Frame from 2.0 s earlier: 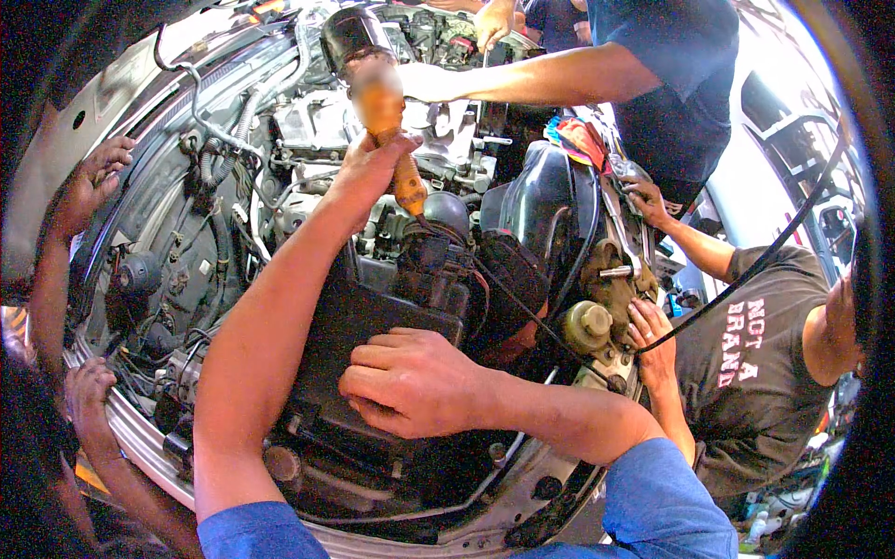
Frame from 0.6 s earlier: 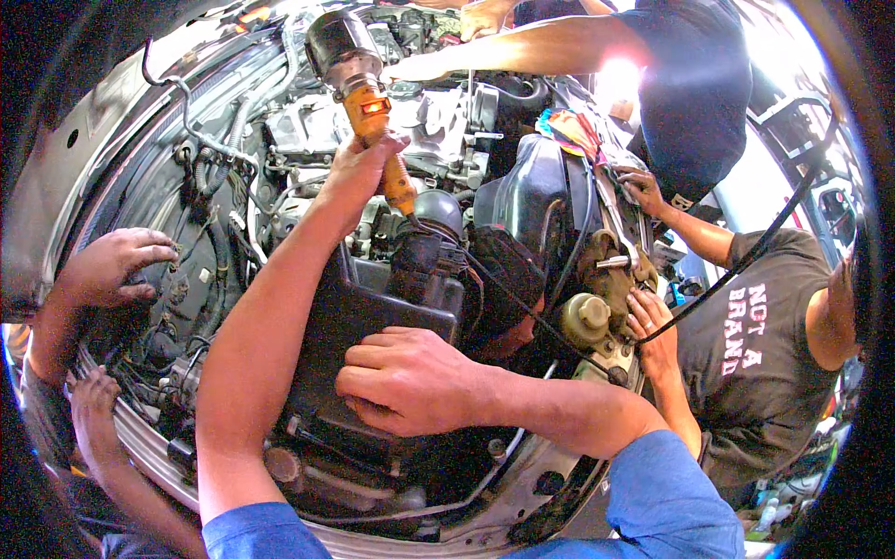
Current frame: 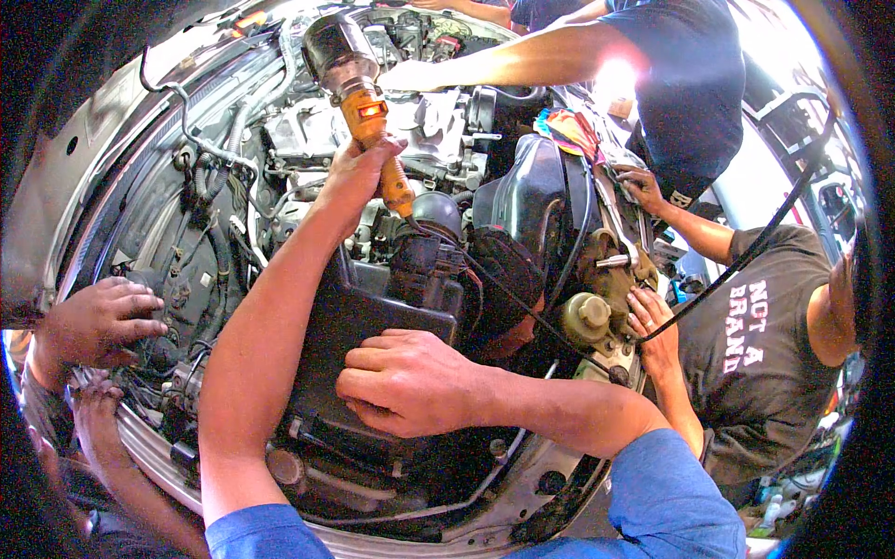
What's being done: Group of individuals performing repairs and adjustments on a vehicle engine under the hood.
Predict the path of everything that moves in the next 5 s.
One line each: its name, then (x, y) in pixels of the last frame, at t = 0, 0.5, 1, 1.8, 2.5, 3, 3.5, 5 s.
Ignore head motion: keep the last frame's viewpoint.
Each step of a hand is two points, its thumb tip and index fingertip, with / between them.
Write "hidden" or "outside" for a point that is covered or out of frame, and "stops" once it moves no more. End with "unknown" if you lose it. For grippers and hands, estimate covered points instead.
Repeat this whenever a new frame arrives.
orange-handled work light: (364, 115) (364, 115) (364, 114) (365, 116) (387, 113) (385, 104) (388, 104) (375, 115)
left hand: (399, 141)/(397, 141) (401, 140)/(394, 141) (401, 140)/(394, 142) (397, 138)/(394, 141) (423, 146)/(429, 140) (414, 141)/(417, 133) (421, 136)/(417, 134) (414, 137)/(402, 141)
right hand: (360, 407)/(359, 391) (359, 407)/(362, 390) (360, 407)/(362, 390) (359, 409)/(360, 391) (380, 399)/(376, 385) (380, 388)/(375, 378) (382, 387)/(375, 376) (365, 402)/(360, 391)

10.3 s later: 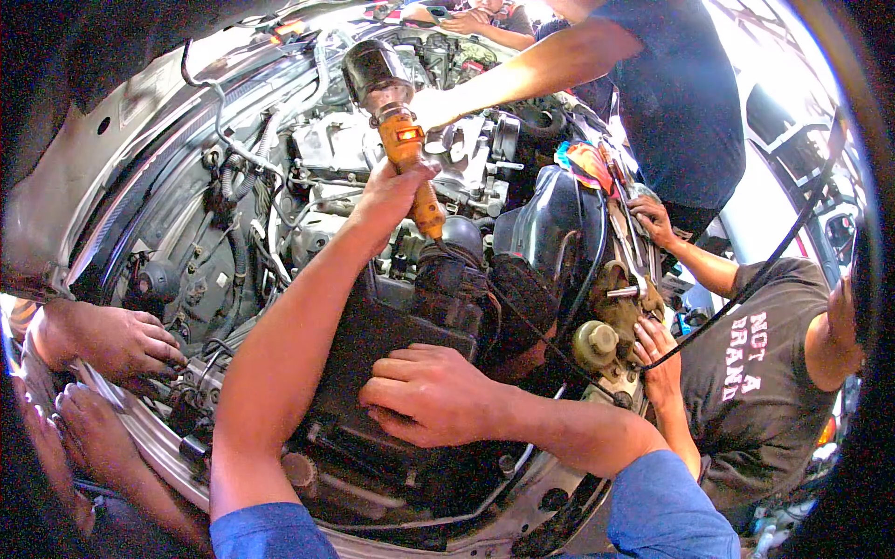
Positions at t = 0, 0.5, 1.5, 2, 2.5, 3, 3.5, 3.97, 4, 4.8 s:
right hand: (384, 423)/(378, 398) (383, 424)/(378, 399) (380, 414)/(375, 401) (382, 417)/(382, 398) (380, 421)/(377, 401) (383, 413)/(378, 403) (385, 414)/(379, 399) (387, 413)/(381, 399) (388, 413)/(381, 399) (393, 407)/(384, 399)

